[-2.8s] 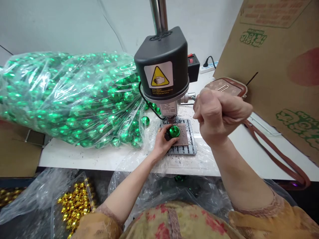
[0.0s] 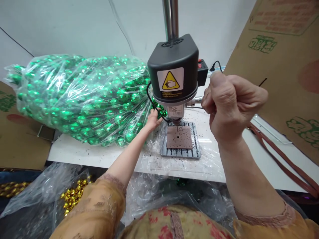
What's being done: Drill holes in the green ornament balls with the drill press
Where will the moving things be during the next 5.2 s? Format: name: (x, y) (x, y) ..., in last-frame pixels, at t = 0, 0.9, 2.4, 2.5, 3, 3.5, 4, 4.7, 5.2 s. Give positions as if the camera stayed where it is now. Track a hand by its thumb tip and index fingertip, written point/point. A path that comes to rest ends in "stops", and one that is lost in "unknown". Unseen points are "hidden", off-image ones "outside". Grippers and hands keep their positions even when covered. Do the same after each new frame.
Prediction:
green ornament ball: hidden (171, 133) (161, 135) (161, 135) (163, 133) (164, 133) (174, 131) (178, 132) (179, 134)
right hand: (210, 75)/(206, 109) (211, 78)/(207, 111) (211, 82)/(205, 112) (212, 82)/(206, 112) (211, 83)/(204, 114) (212, 84)/(204, 116) (213, 86)/(205, 115) (210, 78)/(205, 112) (205, 50)/(206, 92)

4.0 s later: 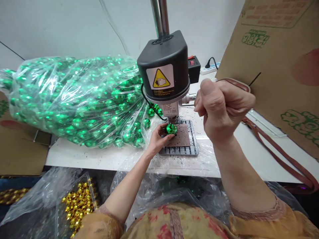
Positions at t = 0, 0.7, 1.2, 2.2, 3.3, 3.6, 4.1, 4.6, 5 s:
drill press feed lever: (196, 98) (196, 98) (194, 94) (192, 102) (193, 98) stops
green ornament ball: (171, 129) (175, 131) (176, 132) (176, 133) (173, 136) (186, 182) hidden hidden hidden
green ornament ball: (147, 123) (147, 123) (147, 123) (147, 123) (147, 123) (147, 123) (151, 123) (156, 122) (161, 126)
left hand: (175, 134)/(169, 124) (180, 136)/(174, 125) (181, 136)/(174, 127) (181, 136)/(174, 127) (178, 141)/(171, 133) (192, 201)/(193, 186) (147, 125)/(152, 122) (155, 120)/(154, 115) (157, 122)/(159, 120)
right hand: (201, 82)/(197, 112) (198, 74)/(197, 109) (192, 46)/(196, 89) (199, 104)/(204, 129) (197, 58)/(197, 97) (199, 61)/(198, 99) (200, 64)/(197, 101) (201, 65)/(198, 103) (200, 68)/(199, 105)

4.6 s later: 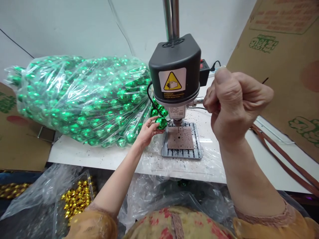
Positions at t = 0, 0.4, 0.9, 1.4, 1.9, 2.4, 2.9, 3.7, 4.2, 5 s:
drill press feed lever: (204, 101) (205, 102) (206, 102) (206, 102) (207, 102) (207, 102) (204, 104) (203, 109) (205, 101) (203, 101)
green ornament ball: (161, 123) (167, 128) (169, 132) (176, 129) (180, 132) (182, 134) (181, 134) (179, 134) (187, 179) hidden
left hand: (159, 122)/(158, 116) (161, 123)/(163, 122) (169, 128)/(163, 126) (176, 130)/(170, 125) (180, 136)/(175, 126) (184, 140)/(178, 129) (185, 139)/(178, 128) (185, 140)/(178, 129) (190, 185)/(187, 169) unknown
right hand: (216, 69)/(210, 107) (216, 72)/(210, 109) (216, 75)/(211, 110) (218, 79)/(208, 110) (206, 90)/(203, 110) (212, 80)/(210, 113) (213, 101)/(211, 128) (201, 121)/(213, 140) (213, 69)/(211, 106) (215, 76)/(208, 108)

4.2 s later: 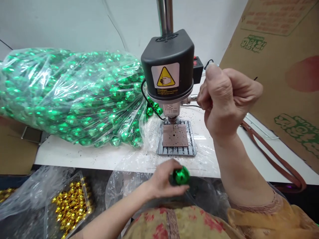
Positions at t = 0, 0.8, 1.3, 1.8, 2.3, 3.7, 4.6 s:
drill press feed lever: (198, 98) (196, 97) (200, 97) (202, 97) (199, 99) (197, 105) (197, 98)
green ornament ball: hidden hidden (163, 130) (172, 130) (175, 132) (175, 132) hidden
right hand: (205, 65)/(204, 103) (208, 72)/(201, 105) (210, 70)/(204, 106) (210, 71)/(202, 107) (205, 83)/(201, 114) (196, 116)/(203, 136) (208, 62)/(203, 99)

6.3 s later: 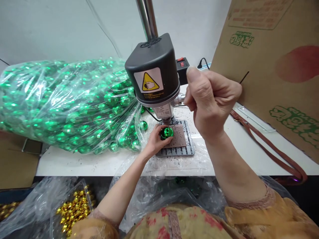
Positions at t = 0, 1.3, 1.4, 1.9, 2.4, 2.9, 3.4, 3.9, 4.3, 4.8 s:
green ornament ball: (168, 133) (171, 133) (171, 133) (170, 133) (168, 137) (174, 183) hidden hidden hidden hidden
green ornament ball: (143, 126) (143, 126) (143, 126) (143, 126) (143, 126) (143, 126) (139, 122) (160, 135) (165, 132) (167, 131)
left hand: (172, 136)/(169, 127) (176, 137)/(170, 128) (175, 137)/(170, 128) (176, 137)/(170, 129) (175, 141)/(165, 134) (182, 194)/(187, 189) (144, 127)/(146, 122) (164, 132)/(160, 128) (169, 132)/(161, 128) (171, 132)/(164, 127)
right hand: (185, 66)/(189, 105) (189, 96)/(192, 125) (189, 99)/(193, 126) (186, 112)/(196, 132) (186, 67)/(189, 104) (189, 64)/(188, 100) (189, 67)/(188, 104) (189, 71)/(189, 106) (188, 69)/(190, 106) (188, 65)/(188, 102)

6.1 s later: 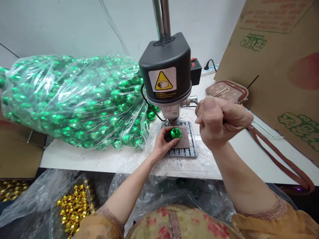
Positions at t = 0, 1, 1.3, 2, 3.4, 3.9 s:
green ornament ball: (151, 116) (151, 116) (151, 116) (151, 116) (176, 132) (177, 134)
left hand: (180, 138)/(173, 128) (180, 138)/(173, 128) (177, 139)/(169, 131) (161, 135)/(164, 132) (177, 136)/(170, 126) (178, 138)/(172, 129)
right hand: (204, 99)/(203, 127) (196, 118)/(204, 137) (204, 63)/(201, 101) (205, 63)/(201, 100) (203, 69)/(203, 107) (205, 67)/(202, 106)

